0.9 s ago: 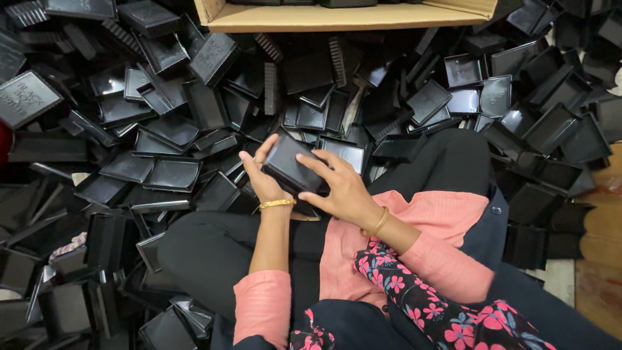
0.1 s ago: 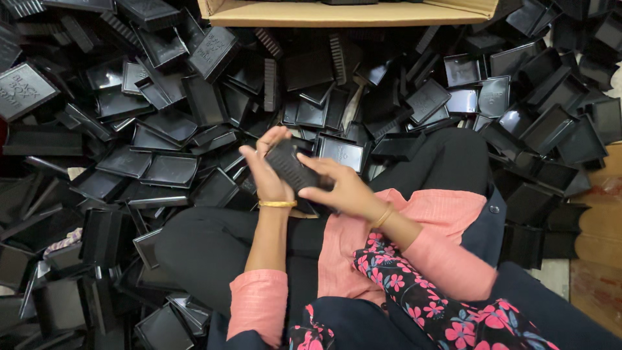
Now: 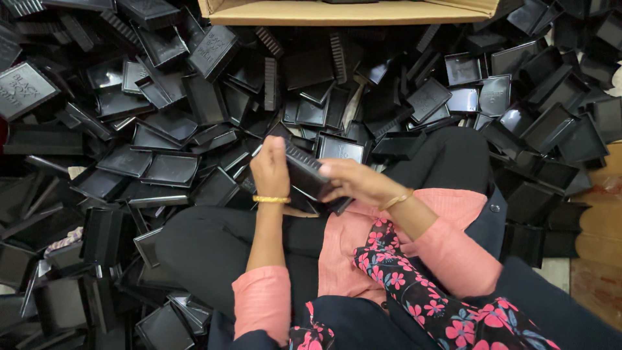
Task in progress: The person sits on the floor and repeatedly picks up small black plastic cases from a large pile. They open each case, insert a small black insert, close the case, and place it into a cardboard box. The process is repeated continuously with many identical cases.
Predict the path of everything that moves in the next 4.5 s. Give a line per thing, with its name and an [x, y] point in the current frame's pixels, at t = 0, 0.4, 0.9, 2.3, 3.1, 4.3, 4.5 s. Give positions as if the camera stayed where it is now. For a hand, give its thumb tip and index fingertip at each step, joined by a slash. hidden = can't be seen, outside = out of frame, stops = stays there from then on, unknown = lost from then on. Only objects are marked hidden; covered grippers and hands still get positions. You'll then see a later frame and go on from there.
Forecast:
glossy black case half: [339, 150] [339, 149] [339, 148] [311, 162] [314, 178] hidden hidden
black plastic case half: hidden hidden [277, 140] [298, 158] [306, 165] hidden hidden
ribbed black case half: hidden hidden hidden hidden hidden [325, 150] [316, 167]
left hand: [269, 136]/[281, 143] [263, 143]/[270, 150] [276, 149]/[266, 137] [275, 143]/[292, 126] [288, 140]/[290, 146] [295, 168]/[278, 143] [290, 161]/[277, 136]
right hand: [319, 177]/[307, 165] [315, 166]/[336, 159] [345, 171]/[342, 129] [312, 183]/[317, 145] [322, 177]/[311, 168] [327, 168]/[331, 145] [309, 191]/[320, 160]

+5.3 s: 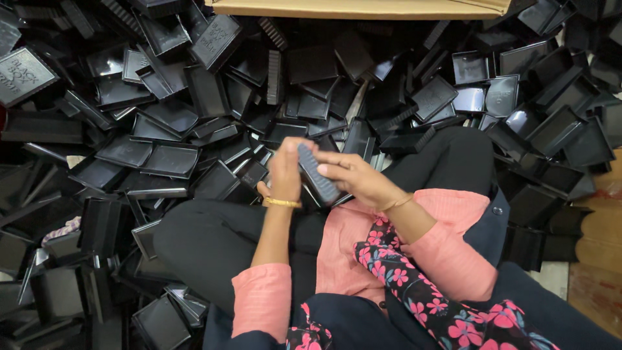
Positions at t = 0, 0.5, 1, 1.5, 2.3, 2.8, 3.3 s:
black plastic case half: [310, 179] [295, 109] hidden hidden hidden hidden hidden
ribbed black case half: [318, 173] [298, 98] hidden hidden hidden hidden hidden
black plastic case half: hidden hidden hidden [255, 161] [294, 160] [302, 167] hidden
embossed black case lid: hidden hidden hidden [295, 189] [310, 161] [303, 180] hidden
left hand: [289, 144]/[303, 143] [259, 139]/[267, 143] [289, 153]/[282, 142] [206, 149]/[232, 123] [264, 137]/[291, 123] [264, 135]/[280, 146] [289, 153]/[291, 155]
right hand: [320, 172]/[310, 159] [328, 120]/[348, 122] [324, 146]/[318, 134] [298, 186]/[296, 171] [300, 181]/[312, 145] [319, 180]/[312, 167] [385, 47]/[378, 43]

